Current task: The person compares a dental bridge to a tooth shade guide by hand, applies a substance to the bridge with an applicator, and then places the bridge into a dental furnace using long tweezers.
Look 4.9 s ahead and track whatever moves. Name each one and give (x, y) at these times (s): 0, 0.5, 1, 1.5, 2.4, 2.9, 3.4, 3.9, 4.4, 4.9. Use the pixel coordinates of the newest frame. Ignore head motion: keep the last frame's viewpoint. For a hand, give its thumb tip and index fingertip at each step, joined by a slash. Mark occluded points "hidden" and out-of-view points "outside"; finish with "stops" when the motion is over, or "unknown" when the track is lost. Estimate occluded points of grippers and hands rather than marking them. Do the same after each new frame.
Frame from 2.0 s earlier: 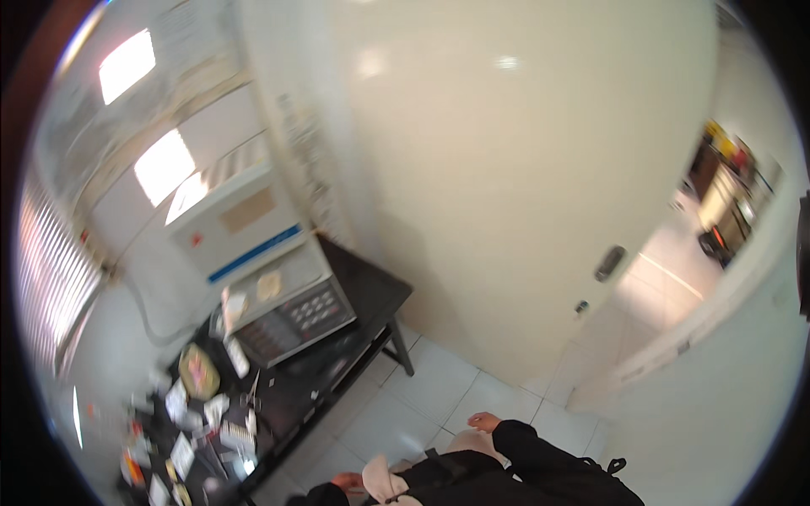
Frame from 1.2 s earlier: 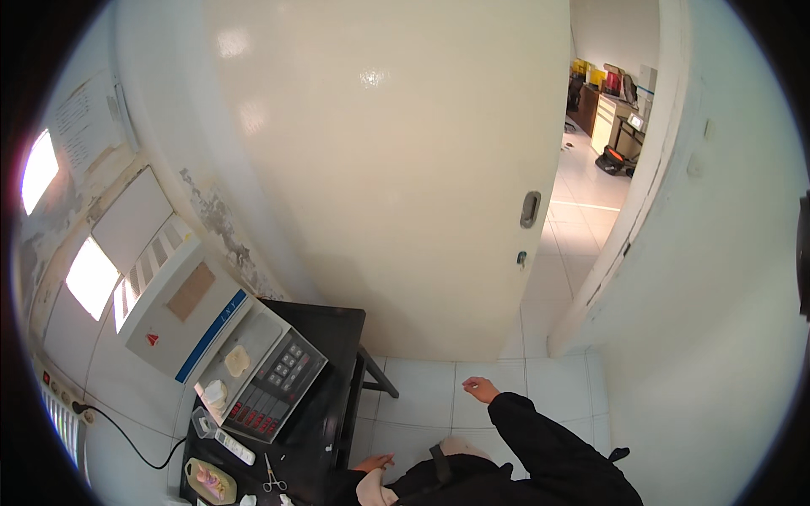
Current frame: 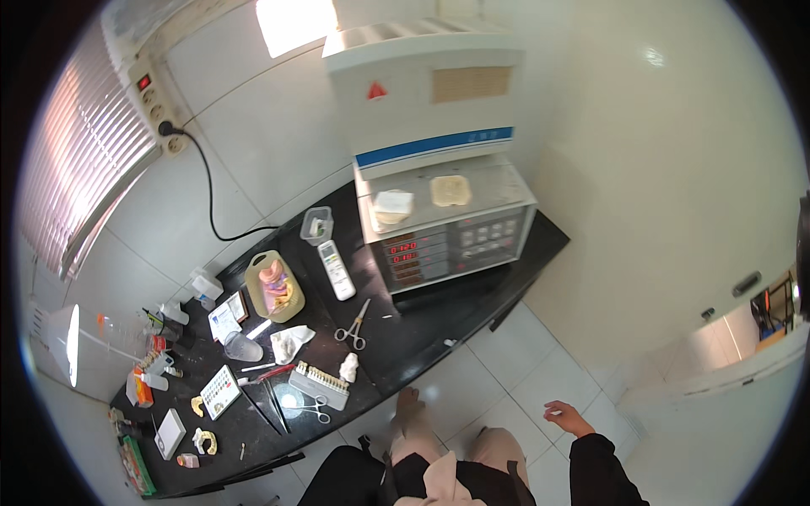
left hand: (403, 433)/(400, 432) (408, 410)/(405, 409) (407, 420)/(403, 417) (436, 408)/(431, 404) (471, 410)/(468, 403) (420, 408)/(418, 398) (453, 403)/(458, 383) (417, 412)/(421, 390) (380, 434)/(382, 404) (396, 433)/(396, 419)
right hand: (547, 415)/(547, 406) (507, 403)/(507, 395) (508, 408)/(507, 402) (515, 458)/(517, 458) (498, 481)/(502, 479) (535, 461)/(539, 455) (502, 443)/(532, 405) (487, 424)/(528, 371) (440, 400)/(479, 349) (465, 392)/(473, 387)

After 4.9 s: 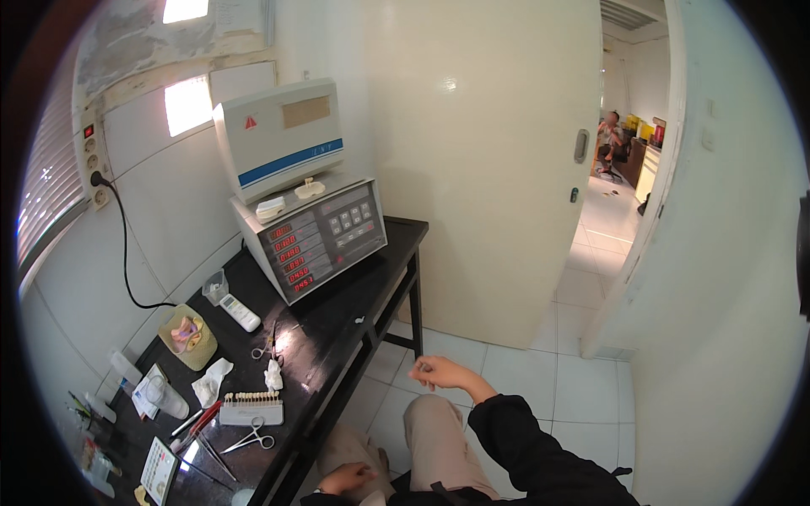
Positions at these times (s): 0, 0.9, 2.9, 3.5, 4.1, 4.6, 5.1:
white stain palette: (159, 471) (159, 471) (168, 467) (169, 457) (141, 444) (135, 444) (134, 446)
left hand: (379, 473)/(372, 464) (331, 483)/(322, 469) (177, 496)/(138, 444) (172, 478)/(143, 433) (145, 467)/(120, 416) (143, 468)/(114, 431) outside/(342, 490)
right hand: (413, 375)/(420, 375) (389, 405)/(393, 389) (377, 344)/(384, 320) (375, 385)/(383, 364) (435, 393)/(445, 370) (469, 380)/(477, 355) (404, 432)/(402, 421)

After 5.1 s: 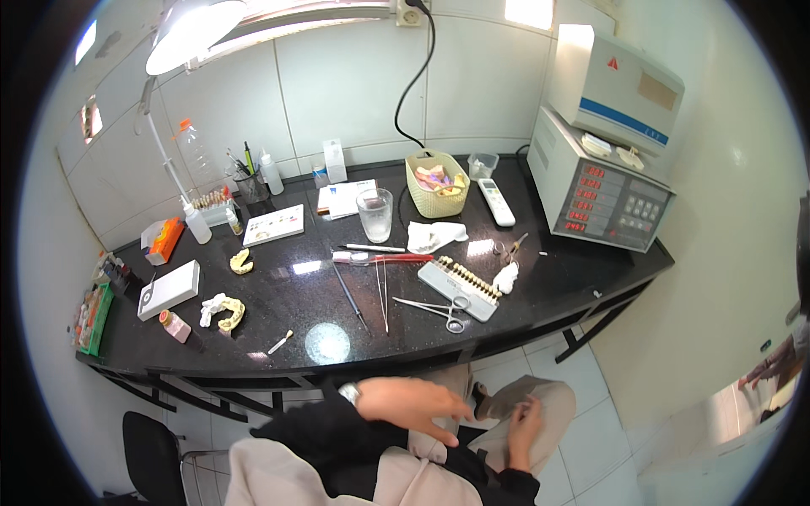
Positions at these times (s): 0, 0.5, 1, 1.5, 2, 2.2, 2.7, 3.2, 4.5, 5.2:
long metal tweezers: (382, 296) (382, 296) (371, 295) (447, 342) (531, 399) (514, 404) (472, 415) (466, 411) (482, 411) (437, 296)
thin dark blue brush: (349, 295) (341, 276) (338, 274) (348, 286) stops
left hand: (456, 438)/(467, 413) (394, 306)/(368, 307) (375, 305)/(358, 300) (446, 344)/(439, 337) (523, 412)/(516, 403) (508, 412)/(500, 405) (476, 416)/(468, 419) (472, 400)/(464, 417) (485, 406)/(484, 407) (432, 315)/(424, 321)
right hand: (525, 404)/(533, 395) (515, 400)/(524, 389) (501, 395)/(508, 384) (512, 399)/(514, 391) (529, 396)/(511, 396) (518, 392)/(500, 400) (483, 393)/(469, 396) (474, 391)/(460, 402) (499, 390)/(476, 395) (535, 398)/(500, 392)

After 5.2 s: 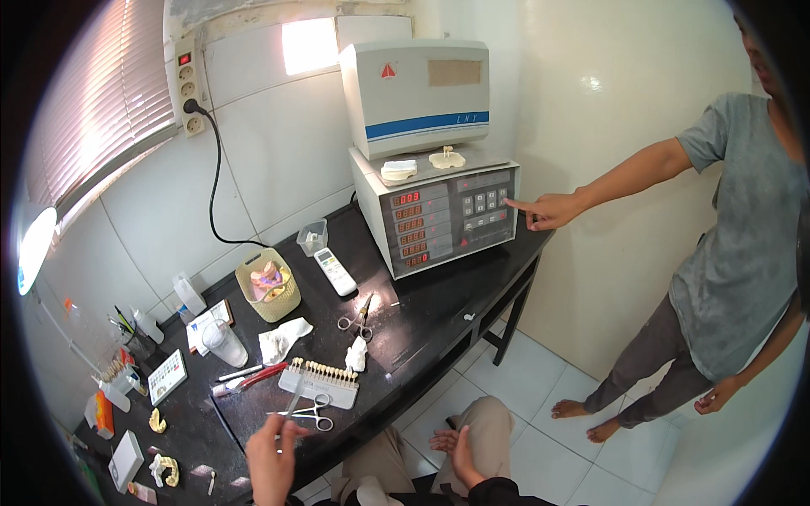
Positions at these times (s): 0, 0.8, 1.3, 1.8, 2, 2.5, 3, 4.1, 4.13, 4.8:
long metal tweezers: (291, 407) (265, 409) stops
grey tooth shade guide: (319, 383) (319, 383) (319, 383) (319, 383) (319, 383) (319, 383) (319, 383) (314, 374) (316, 376) (326, 433)
left hand: (299, 422)/(299, 428) (265, 427)/(255, 437) (265, 428)/(252, 437) (257, 420)/(244, 428) (298, 435)/(291, 433) (407, 459)/(406, 465) (410, 478)/(405, 475) (284, 432)/(272, 427) (287, 433)/(276, 428) (313, 429)/(324, 426)
right hand: (473, 424)/(439, 433) (461, 425)/(434, 433) (461, 426)/(435, 434) (461, 426)/(434, 434) (460, 426)/(434, 435) (438, 434)/(427, 441) (419, 458)/(417, 457) (338, 391)/(334, 362) (338, 390)/(336, 363) (365, 359)/(363, 343)

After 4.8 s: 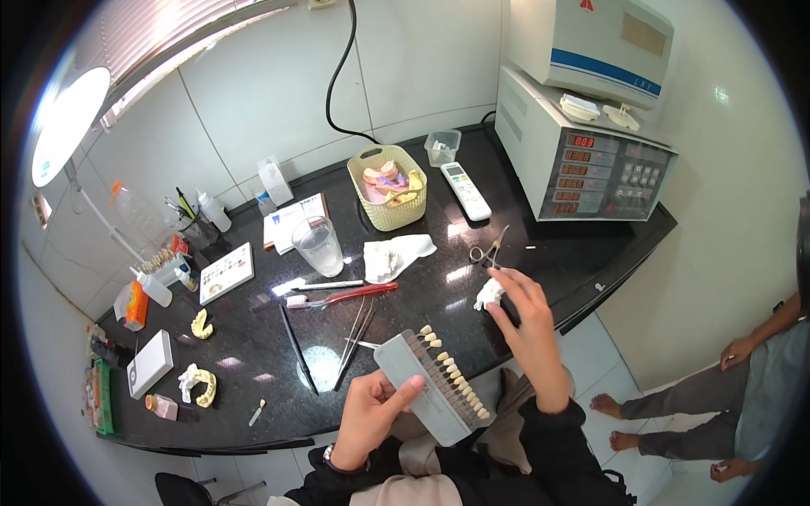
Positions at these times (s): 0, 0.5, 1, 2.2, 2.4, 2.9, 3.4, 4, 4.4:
grey tooth shade guide: (432, 386) (438, 391) (456, 407) (497, 419) (501, 424) (521, 433) (533, 442) (507, 420) (510, 447)
small crumpled white tissue: (489, 295) (496, 341) (515, 351) (561, 411) (565, 415) (589, 417) (597, 427) (583, 440) (557, 456)
left hand: (419, 380)/(425, 374) (432, 392)/(433, 385) (451, 410)/(450, 405) (489, 420)/(479, 417) (493, 425)/(483, 420) (519, 436)/(513, 424) (532, 441)/(529, 429) (502, 431)/(500, 401) (487, 449)/(492, 434)
right hand: (496, 304)/(499, 286) (492, 365)/(513, 342) (508, 371)/(527, 357) (530, 407)/(536, 396) (535, 414)/(541, 402) (557, 421)/(560, 412) (568, 430)/(570, 423) (544, 442)/(554, 435) (527, 456)/(536, 450)

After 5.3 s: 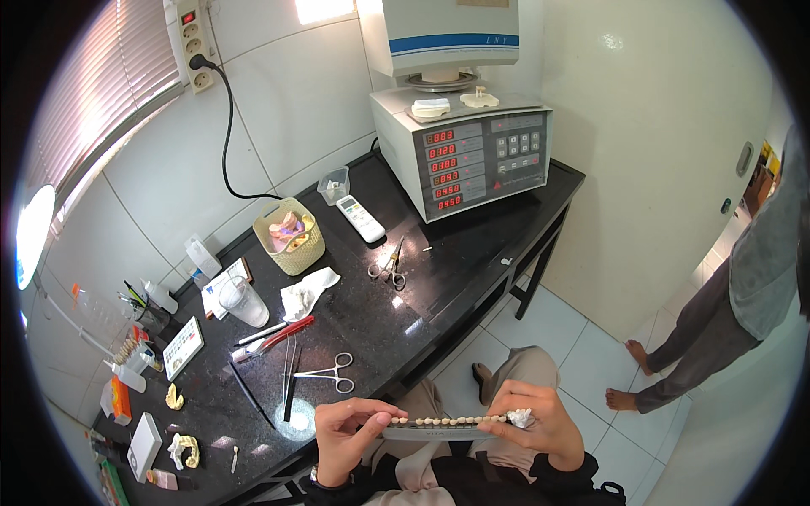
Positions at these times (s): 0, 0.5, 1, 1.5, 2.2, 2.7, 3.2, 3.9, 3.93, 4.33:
grey tooth shade guide: (440, 429) (438, 436) (365, 356) (363, 357) (369, 358) (350, 369) (353, 373) (346, 396) stops
small crumpled white tissue: (520, 417) (509, 415) (394, 302) (386, 300) (397, 309) (389, 316) (395, 318) (394, 331) (393, 333) (380, 335)
left hand: (386, 413)/(392, 408) (384, 418)/(386, 415) (329, 391)/(323, 386) (327, 392)/(323, 388) (341, 390)/(323, 374) (336, 390)/(315, 366) (339, 397)/(316, 376) (331, 417)/(311, 396) stops
right hand: (482, 429)/(486, 419) (477, 429)/(478, 422) (372, 330)/(379, 318) (373, 307)/(372, 321) (372, 316)/(386, 322) (365, 320)/(374, 333) (368, 328)/(363, 325) (372, 356)/(364, 343) (371, 356)/(364, 343) (361, 362)/(350, 342)

